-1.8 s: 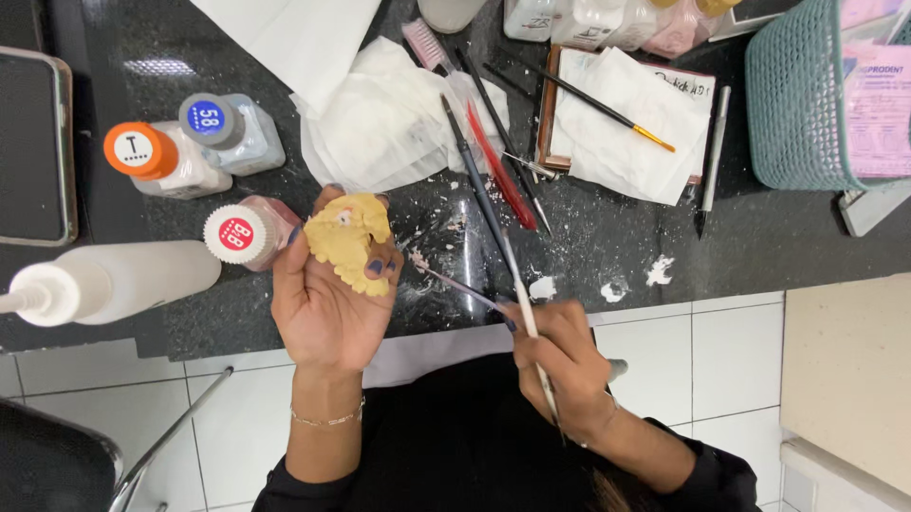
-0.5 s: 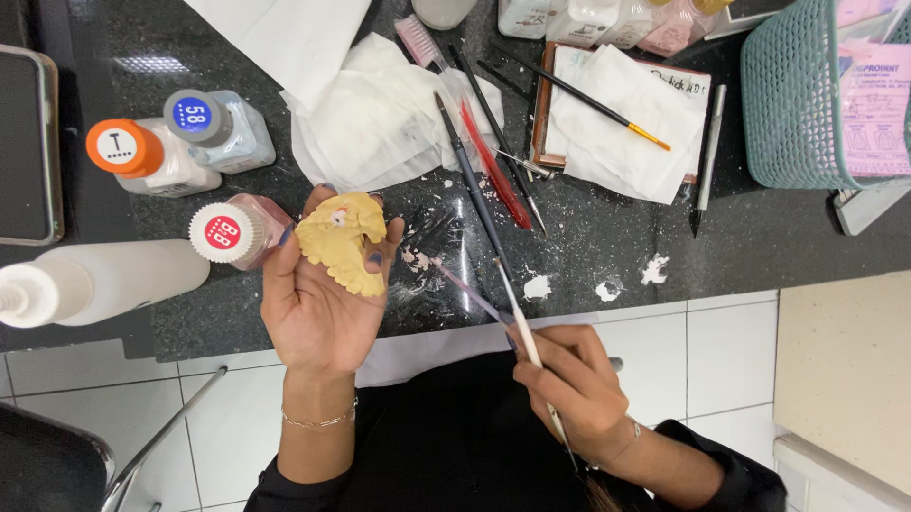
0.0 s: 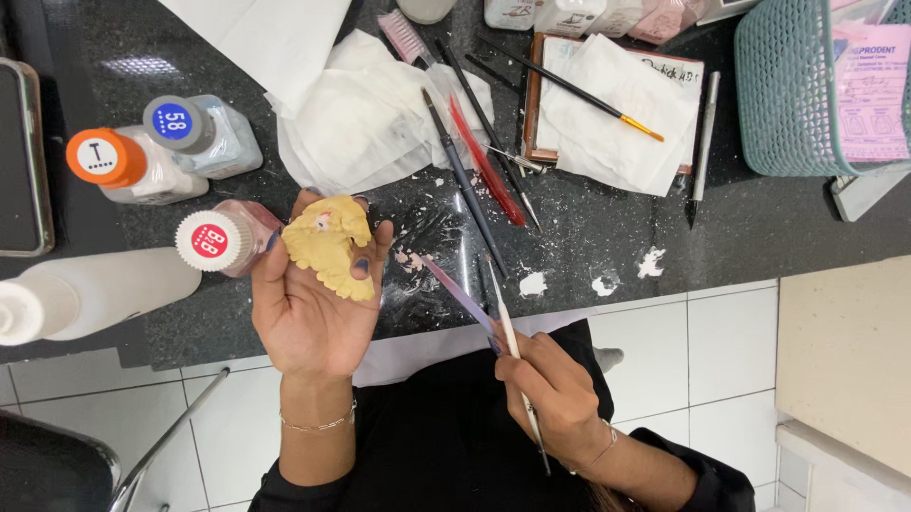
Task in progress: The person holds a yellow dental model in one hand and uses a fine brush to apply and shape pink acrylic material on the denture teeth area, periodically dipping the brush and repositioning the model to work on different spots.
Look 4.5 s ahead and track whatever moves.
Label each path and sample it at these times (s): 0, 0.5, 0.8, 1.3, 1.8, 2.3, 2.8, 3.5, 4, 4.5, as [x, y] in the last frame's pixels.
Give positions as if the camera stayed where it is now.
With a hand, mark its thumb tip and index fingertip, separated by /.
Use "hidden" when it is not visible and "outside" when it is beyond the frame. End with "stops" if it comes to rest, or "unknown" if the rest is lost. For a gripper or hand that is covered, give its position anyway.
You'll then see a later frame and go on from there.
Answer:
yellow dental model: [326, 245] [363, 220] [375, 223] [388, 218] [358, 224] [346, 224] [327, 226] [330, 227] [335, 227] [337, 226]
white-handled fine brush: [517, 361] [759, 148] [571, 25] [641, 60] [559, 326] [503, 336] [480, 355] [501, 352] [500, 351] [497, 342]
lavender mixing spatula: [467, 302] [586, 74] [589, 38] outside [496, 282] [456, 295] [436, 307] [452, 301] [447, 293] [447, 294]
left hand: [277, 243]/[313, 196] [321, 234]/[334, 175] [332, 231]/[352, 171] [359, 234]/[380, 167] [319, 242]/[357, 166] [302, 242]/[339, 167] [280, 247]/[317, 175] [280, 246]/[319, 174] [287, 245]/[326, 172] [291, 242]/[332, 170]
right hand: [508, 361]/[509, 362] [670, 191]/[678, 201] outside [608, 45]/[611, 66] [523, 320]/[532, 339] [471, 340]/[483, 355] [459, 351]/[471, 363] [470, 347]/[480, 360] [481, 343]/[489, 356] [468, 337]/[475, 352]

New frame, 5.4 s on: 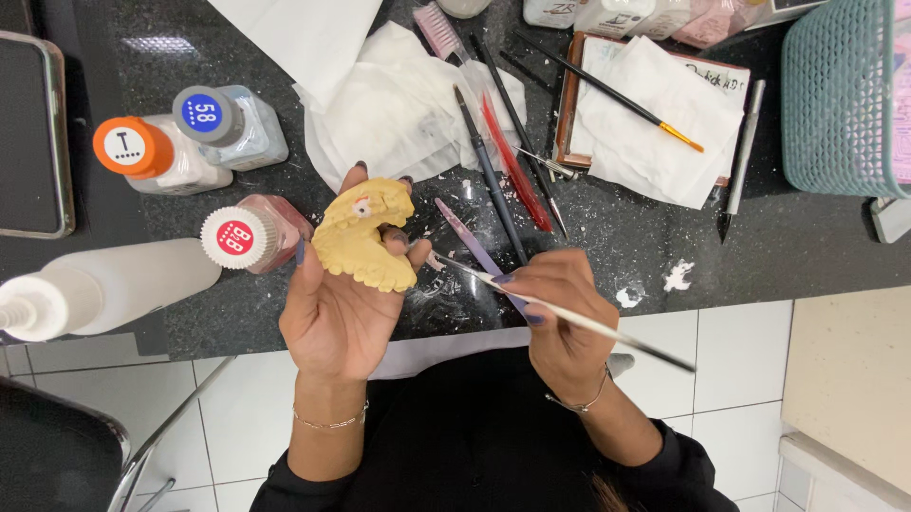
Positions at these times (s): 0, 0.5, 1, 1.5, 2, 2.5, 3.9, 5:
yellow dental model: [357, 235] [365, 247] [360, 243] [361, 248] [360, 254] [369, 259] [474, 382] [480, 387]
white-handled fine brush: [565, 314] [628, 301] [586, 263] [551, 231] [571, 299] [583, 291] [646, 453] [624, 468]
left hand: [308, 246]/[359, 172] [313, 255]/[369, 187] [312, 248]/[364, 184] [311, 254]/[364, 189] [310, 260]/[364, 194] [313, 265]/[373, 198] [475, 417]/[474, 329] [492, 415]/[475, 344]
right hand: [519, 300]/[511, 283] [577, 275]/[583, 261] outside [539, 232]/[526, 202] [534, 288]/[528, 276] [542, 282]/[536, 277] [623, 458]/[635, 448] [600, 458]/[621, 456]

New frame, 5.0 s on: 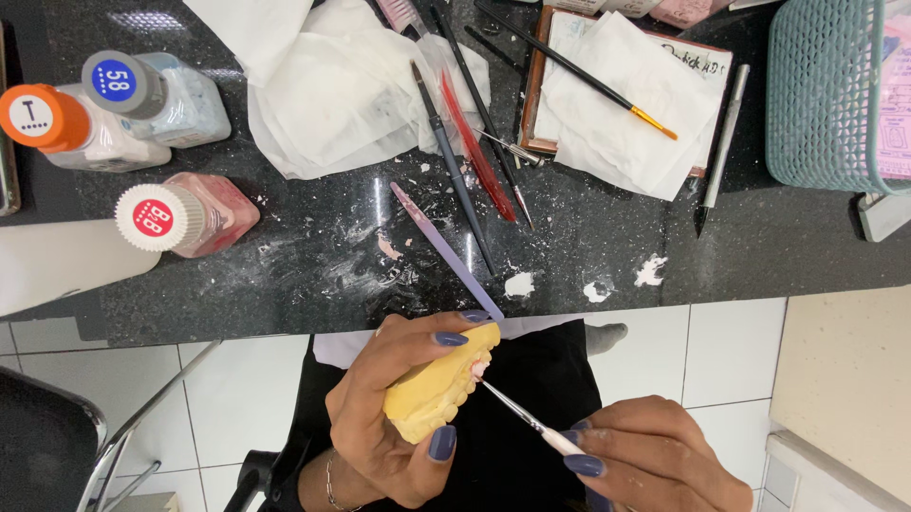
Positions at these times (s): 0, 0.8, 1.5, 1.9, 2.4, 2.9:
yellow dental model: [438, 381] [429, 378] [428, 382] [425, 378] [423, 378] [408, 371]
white-handled fine brush: [591, 466] [577, 466] [577, 462] [574, 462] [571, 465] [602, 449]
left hand: [450, 410]/[436, 336] [441, 407]/[423, 335] [445, 410]/[419, 342] [443, 408]/[419, 337] [440, 406]/[417, 338] [409, 402]/[405, 328]
right hand: [567, 455]/[587, 454] [561, 465]/[576, 457] [562, 472]/[571, 449] [561, 474]/[570, 449] [547, 470]/[551, 446] [599, 443]/[590, 427]

